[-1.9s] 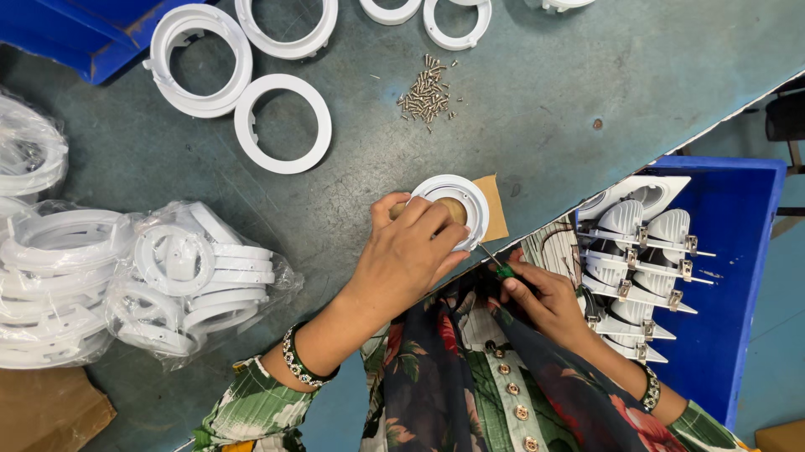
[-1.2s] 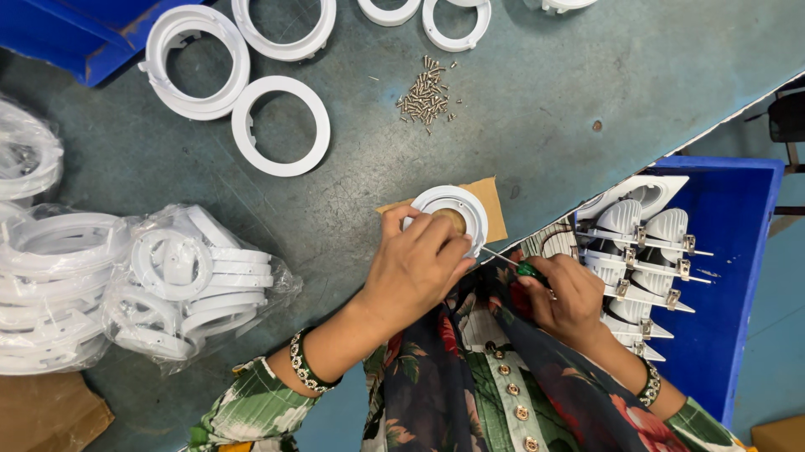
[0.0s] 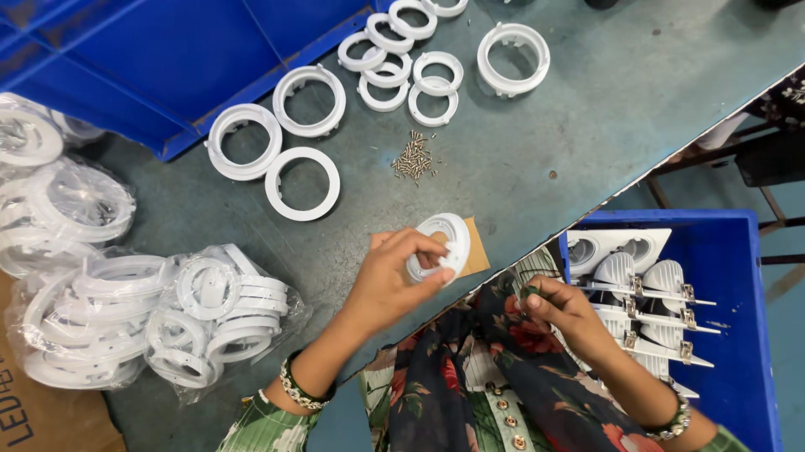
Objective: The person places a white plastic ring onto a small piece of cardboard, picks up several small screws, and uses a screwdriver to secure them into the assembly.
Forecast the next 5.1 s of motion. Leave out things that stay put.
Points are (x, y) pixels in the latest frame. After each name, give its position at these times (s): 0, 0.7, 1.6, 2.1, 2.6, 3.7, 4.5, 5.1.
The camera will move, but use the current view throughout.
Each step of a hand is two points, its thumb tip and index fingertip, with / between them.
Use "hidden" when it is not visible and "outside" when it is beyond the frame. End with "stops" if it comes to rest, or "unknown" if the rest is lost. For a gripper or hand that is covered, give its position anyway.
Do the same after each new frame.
green-handled screwdriver: (526, 291) (509, 234) (650, 28) (640, 14) (559, 60) (487, 233) (496, 220) (506, 208)
white two-ring light trim assembly: (438, 249) (453, 245) (602, 16) (583, 15) stops
large white plastic ring: (513, 56) (513, 56) (513, 56) (513, 56) (489, 51) (376, 255) (406, 262) (434, 260)
small white plastic ring: (438, 73) (438, 73) (438, 73) (438, 73) (438, 73) (438, 73) (438, 73) (442, 54)
left hand: (446, 281)/(439, 258) (415, 221)/(438, 224) (441, 235)/(459, 229) (436, 240)/(454, 235) (442, 244)/(462, 236) (384, 217)/(386, 214) (398, 216)/(397, 212) (439, 68)/(446, 58)
right hand: (528, 296)/(522, 309) (489, 238)/(474, 233) (636, 18)/(622, 30) (620, 9)/(612, 17) (532, 72)/(541, 56) (469, 244)/(466, 225) (473, 227)/(485, 224) (485, 207)/(496, 207)

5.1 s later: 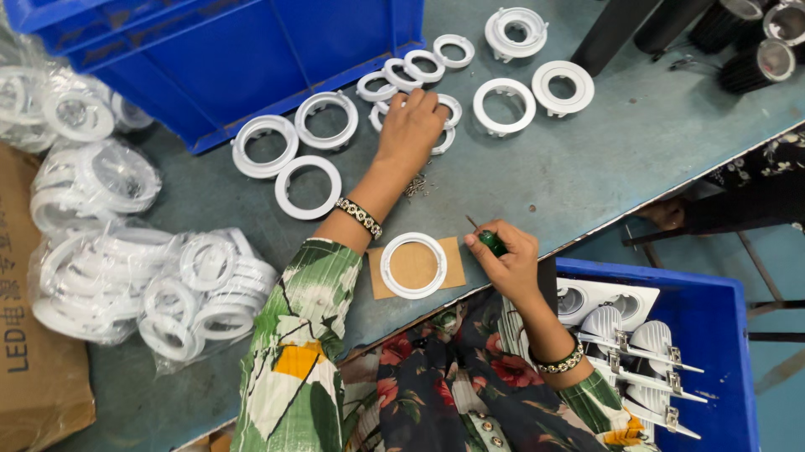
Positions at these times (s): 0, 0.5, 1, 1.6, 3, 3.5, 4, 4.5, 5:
green-handled screwdriver: (487, 239) (498, 242) (501, 244) (477, 276) (472, 285) (471, 285) (477, 286) (472, 285) (471, 283)
large white plastic ring: (413, 265) (413, 265) (413, 265) (417, 270) (409, 276) (410, 275) (419, 281) stops
small white plastic ring: (440, 110) (435, 172) (427, 255) (424, 280) (423, 288) (422, 286) (427, 291) (421, 289) (422, 284)
left hand: (437, 121)/(442, 114) (399, 176)/(411, 170) (415, 273)/(418, 257) (429, 306)/(439, 290) (387, 305)/(392, 290) (402, 306)/(408, 305) (400, 408)/(407, 392) (445, 418)/(450, 401) (437, 303)/(433, 282)
right hand: (468, 237)/(478, 238) (480, 242)/(486, 245) (483, 246)/(489, 248) (458, 294)/(464, 278) (453, 301)/(449, 277) (453, 302)/(450, 278) (458, 301)/(458, 278) (456, 300)/(455, 280) (454, 299)/(453, 274)

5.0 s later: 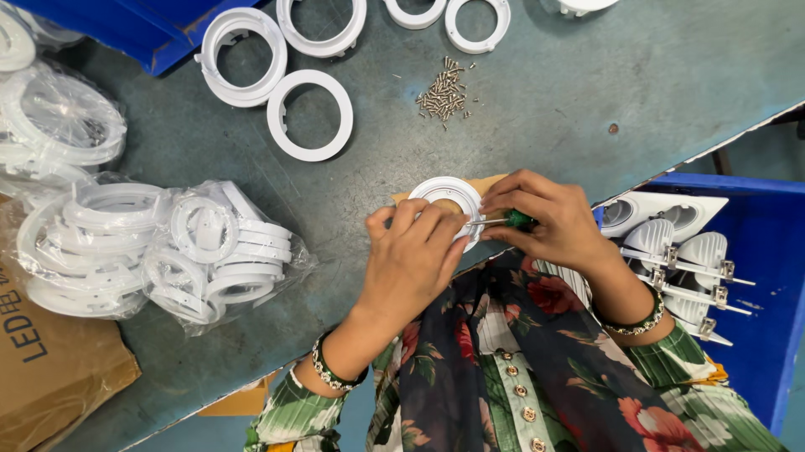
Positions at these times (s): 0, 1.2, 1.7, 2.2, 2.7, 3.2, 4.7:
green-handled screwdriver: (509, 220) (516, 220) (542, 189) (539, 185) (534, 186) (520, 167) (512, 180)
small metal screw: hidden hidden hidden hidden (432, 130) (447, 126) (457, 158)
left hand: (466, 245)/(463, 220) (444, 238)/(438, 215) (417, 115)/(417, 104) (419, 123)/(423, 115) (423, 136)/(432, 127) (447, 135)/(442, 121) (454, 158)/(460, 129)
right hand: (486, 237)/(488, 208) (494, 233)/(496, 208) (549, 196)/(528, 182) (545, 193)/(527, 179) (541, 193)/(526, 179) (514, 179)/(519, 152) (509, 187)/(513, 164)

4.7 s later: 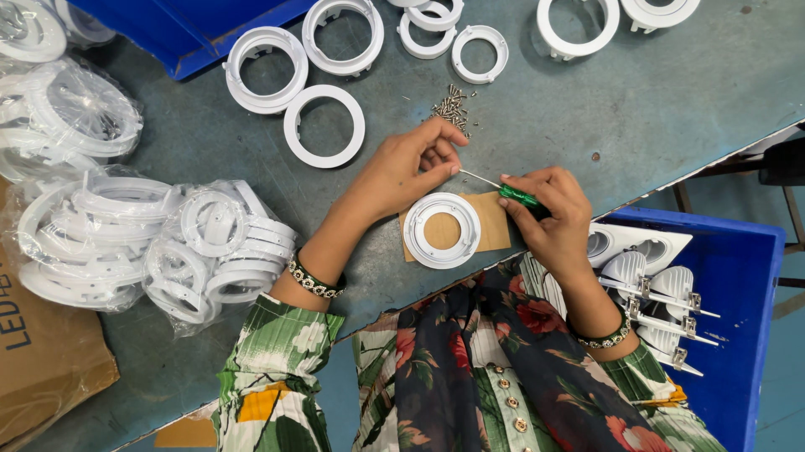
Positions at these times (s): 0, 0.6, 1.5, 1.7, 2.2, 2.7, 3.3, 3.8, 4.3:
green-handled screwdriver: (506, 191) (527, 214) (521, 273) (520, 273) (518, 273) (521, 273) (522, 280) stops
small metal screw: (458, 169) (487, 193) (479, 260) (481, 260) (483, 262) (485, 264) (488, 268) stops
left hand: (455, 168)/(460, 143) (451, 207)/(443, 174) (458, 269)/(450, 241) (458, 269)/(451, 239) (455, 269)/(447, 245) (451, 265)/(444, 245) (453, 265)/(444, 246) (453, 266)/(444, 247) (439, 258)/(438, 246)
right hand: (502, 197)/(507, 176) (519, 227)/(526, 200) (522, 281)/(528, 264) (522, 282)/(527, 264) (522, 281)/(528, 263) (516, 278)/(535, 267) (514, 288)/(531, 276) (520, 288)/(535, 277) (527, 282)/(532, 277)

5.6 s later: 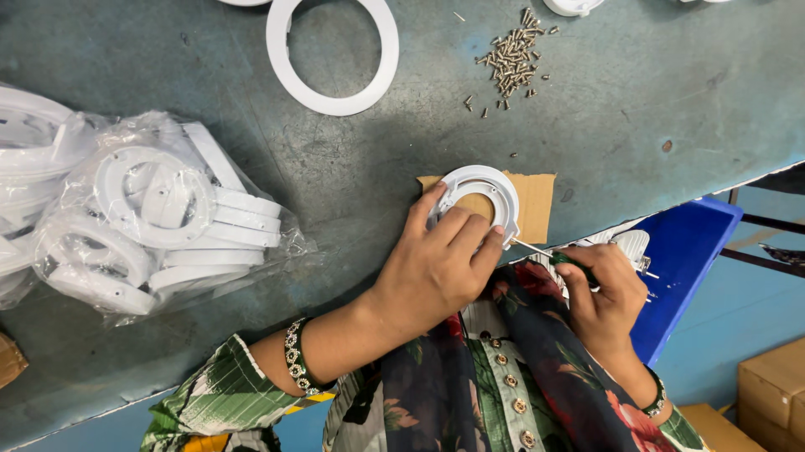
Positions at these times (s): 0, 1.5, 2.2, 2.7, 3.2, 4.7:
green-handled screwdriver: (557, 259) (545, 271) (544, 273) (551, 274) (550, 278) (542, 262)
left hand: (486, 254)/(494, 228) (489, 258)/(499, 240) (488, 256)/(493, 240) (490, 258)/(493, 244) (489, 256)/(495, 239) (494, 264)/(503, 231)
right hand: (556, 260)/(567, 255) (537, 277)/(556, 268) (542, 280)/(549, 272) (545, 276)/(558, 269) (537, 284)/(551, 274) (548, 263)/(541, 258)

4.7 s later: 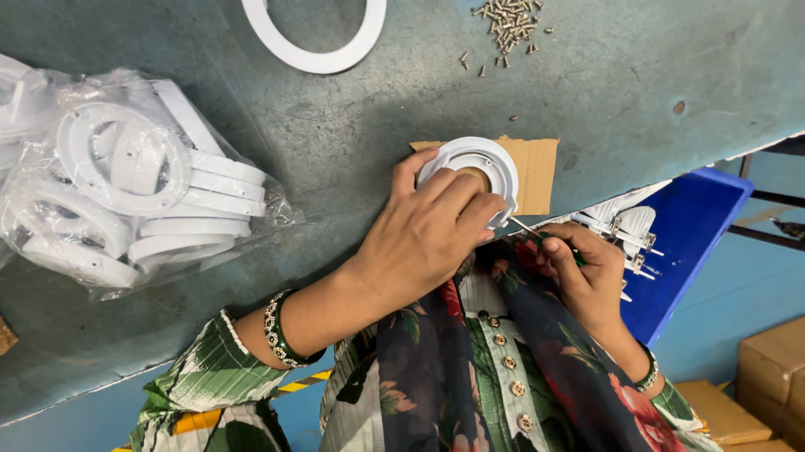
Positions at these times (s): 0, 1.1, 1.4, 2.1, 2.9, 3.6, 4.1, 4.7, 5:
green-handled screwdriver: (542, 239) (559, 232) (558, 233) (559, 228) (554, 231) (563, 236) (561, 238) (549, 238) (548, 229)
large white plastic ring: (468, 185) (461, 184) (460, 187) (455, 188) (450, 179) stops
small white plastic ring: (468, 187) (461, 187) (460, 189) (455, 190) (450, 182) (452, 180) stops
small metal screw: (509, 217) (512, 213) (513, 212) (509, 213) (507, 215) (513, 214) (510, 225) (497, 219) (499, 203)
left hand: (490, 238)/(499, 203) (486, 214)/(480, 209) (483, 213)/(477, 209) (479, 215)/(473, 212) (471, 213)/(473, 207) (484, 219)/(487, 203) (495, 230)/(491, 224) (494, 244)/(498, 209) (469, 211)/(468, 192)
right hand: (548, 240)/(541, 235) (546, 236)/(564, 218) (544, 234)/(563, 219) (545, 232)/(563, 214) (542, 241)/(560, 218) (549, 245)/(571, 222) (547, 246)/(570, 225) (535, 247)/(556, 225) (537, 237)/(557, 216)

